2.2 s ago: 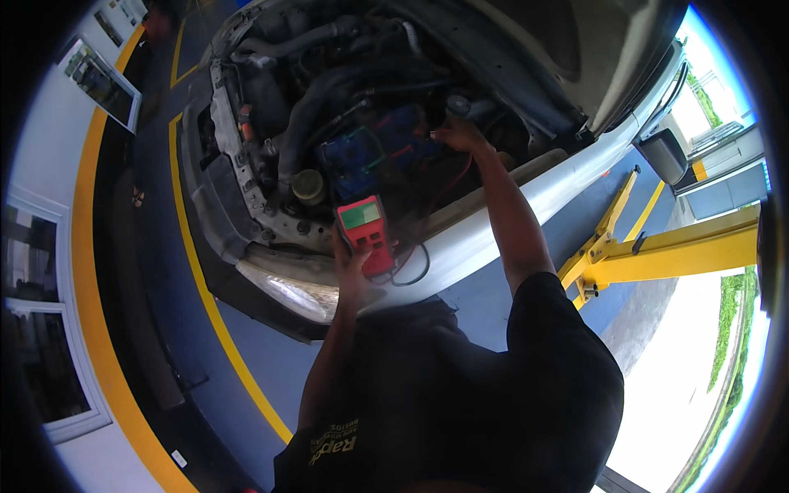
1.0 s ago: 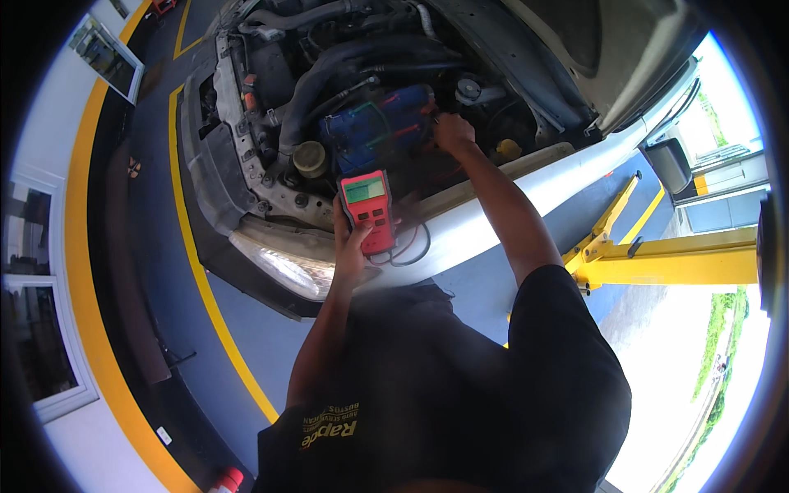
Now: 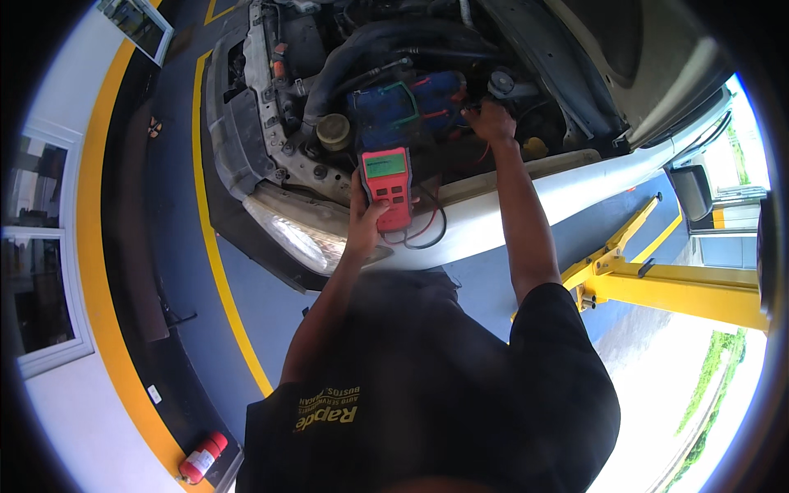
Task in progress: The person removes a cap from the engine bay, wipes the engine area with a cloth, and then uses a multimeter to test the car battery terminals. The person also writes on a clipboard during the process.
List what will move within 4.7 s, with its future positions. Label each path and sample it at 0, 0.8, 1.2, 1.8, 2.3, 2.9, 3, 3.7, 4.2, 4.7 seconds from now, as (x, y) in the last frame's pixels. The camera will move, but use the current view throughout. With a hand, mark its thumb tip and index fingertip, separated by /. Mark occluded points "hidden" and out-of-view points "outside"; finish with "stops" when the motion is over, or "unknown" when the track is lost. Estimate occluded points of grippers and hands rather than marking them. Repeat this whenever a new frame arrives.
right hand: (467, 109)/(483, 104) (407, 174)/(414, 154) (406, 170)/(413, 152) (459, 113)/(464, 108) (473, 109)/(482, 108) (474, 115)/(476, 113) (473, 116)/(474, 113) (463, 117)/(472, 109) (474, 120)/(483, 115) (479, 119)/(481, 119)

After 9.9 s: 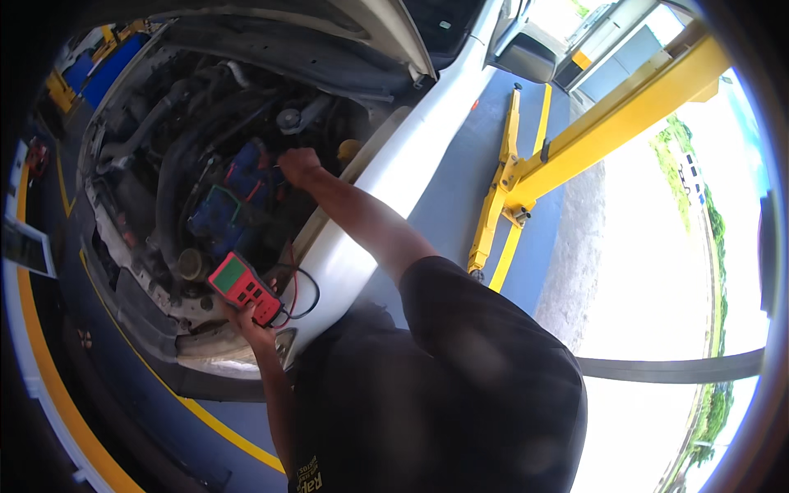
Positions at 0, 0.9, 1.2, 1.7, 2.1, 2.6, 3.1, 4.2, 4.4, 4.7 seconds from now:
red battery tester: (245, 290) (253, 283) (252, 283) (252, 282) (254, 283) (252, 284) (251, 284) (250, 285) (245, 301) (244, 324)
red test clamp: (281, 165) (293, 160) (291, 160) (293, 158) (293, 159) (292, 159) (292, 159) (304, 154) (302, 173) (301, 172)
left hand: (251, 304)/(223, 277) (259, 297)/(225, 270) (259, 299)/(225, 269) (258, 297)/(225, 270) (258, 298)/(226, 272) (258, 298)/(226, 271) (257, 299)/(225, 271) (254, 301)/(222, 273) (253, 319)/(229, 291) (252, 337)/(237, 310)
right hand: (289, 169)/(288, 168) (294, 167)/(295, 163) (292, 165)/(297, 160) stops

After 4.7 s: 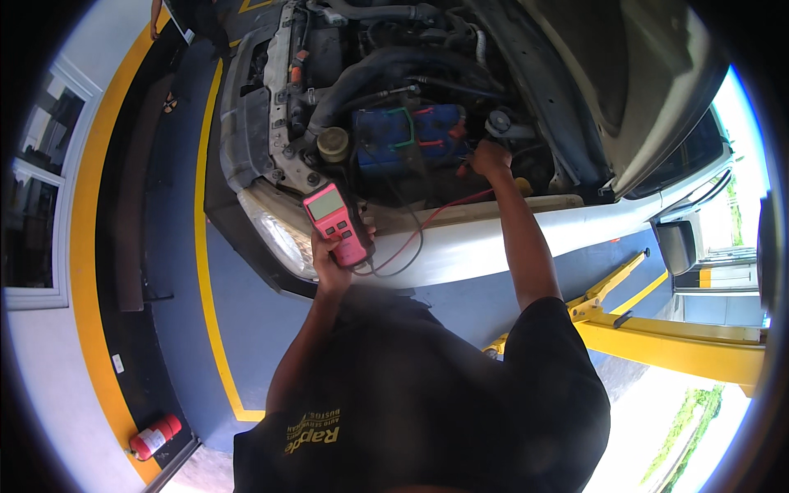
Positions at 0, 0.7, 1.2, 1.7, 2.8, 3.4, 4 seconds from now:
red battery tester: (338, 224) (332, 229) (315, 248) (286, 225) (107, 97) (154, 25) outside
red test clamp: (470, 164) (426, 124) (356, 127) (376, 131) (130, 150) (194, 26) hidden
black test clamp: hidden hidden hidden (357, 141) hidden (182, 18) hidden
left hand: (335, 240)/(342, 210) (329, 246)/(338, 214) (319, 267)/(321, 232) (280, 235)/(294, 209) (100, 97)/(112, 88) (145, 64)/(151, 62) outside
right hand: (468, 160)/(480, 153) (411, 123)/(423, 123) (356, 138)/(362, 127) (386, 137)/(386, 129) (127, 151)/(129, 153) (181, 33)/(185, 34) outside

